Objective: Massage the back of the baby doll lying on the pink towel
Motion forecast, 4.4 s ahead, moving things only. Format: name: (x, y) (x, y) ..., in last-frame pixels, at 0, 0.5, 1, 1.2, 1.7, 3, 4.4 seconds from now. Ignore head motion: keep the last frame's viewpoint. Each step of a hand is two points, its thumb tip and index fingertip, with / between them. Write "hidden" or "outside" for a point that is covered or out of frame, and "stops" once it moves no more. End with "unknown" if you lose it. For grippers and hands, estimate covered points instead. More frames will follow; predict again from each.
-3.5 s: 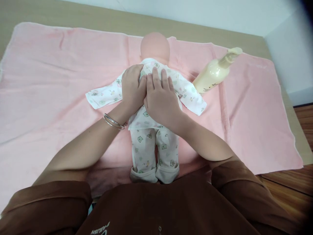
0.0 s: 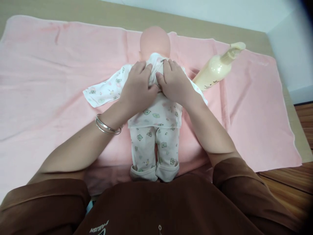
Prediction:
left hand: (153, 88)/(155, 74) (153, 76)/(150, 69) (152, 76)/(147, 67) (150, 76)/(146, 68) (157, 77)/(155, 72) (152, 82)/(154, 69) (151, 67)/(147, 65)
right hand: (159, 73)/(162, 65) (156, 74)/(161, 73) (157, 71)/(163, 71) (157, 73)/(163, 71) (156, 74)/(163, 71) (161, 70)/(162, 67) (157, 71)/(163, 72)

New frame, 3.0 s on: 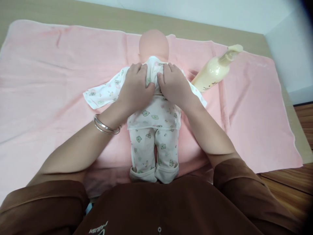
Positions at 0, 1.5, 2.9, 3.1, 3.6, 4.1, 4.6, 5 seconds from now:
left hand: (152, 84)/(154, 71) (150, 69)/(147, 67) (154, 76)/(156, 73) (157, 79)/(159, 72) (150, 76)/(148, 66) (145, 74)/(149, 81) (151, 85)/(155, 79) (148, 75)/(148, 77)
right hand: (160, 71)/(161, 69) (156, 73)/(162, 74) (154, 81)/(157, 67) (160, 73)/(160, 65) (159, 73)/(158, 77) (155, 81)/(162, 68) (161, 72)/(158, 75) (155, 78)/(157, 71)

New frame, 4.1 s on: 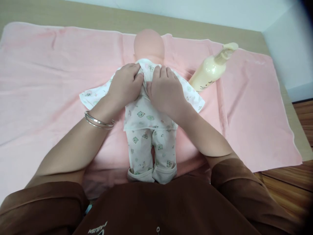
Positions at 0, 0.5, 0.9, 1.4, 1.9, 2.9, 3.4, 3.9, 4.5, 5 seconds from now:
left hand: (140, 74)/(145, 81) (147, 85)/(151, 79) (144, 75)/(144, 78) (146, 72)/(141, 67) (143, 77)/(139, 69) (149, 82)/(150, 72) (149, 84)/(148, 72) (150, 72)/(146, 71) (144, 76)/(140, 74) (142, 75)/(140, 73)
right hand: (150, 81)/(158, 67) (157, 72)/(154, 75) (150, 78)/(153, 71) (154, 71)/(158, 72) (154, 72)/(159, 72) unknown

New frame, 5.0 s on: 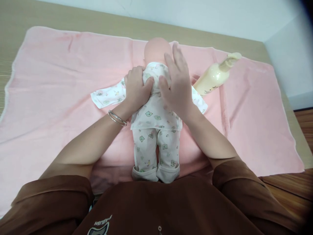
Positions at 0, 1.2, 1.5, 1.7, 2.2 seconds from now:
left hand: (150, 78)/(148, 76) (151, 76)/(150, 74) (147, 66)/(145, 63) (153, 65)/(147, 51) (227, 0)/(230, 56)
right hand: (163, 77)/(161, 57) (160, 83)/(160, 66) (154, 96)/(154, 76) (164, 106)/(155, 86) (239, 21)/(240, 10)

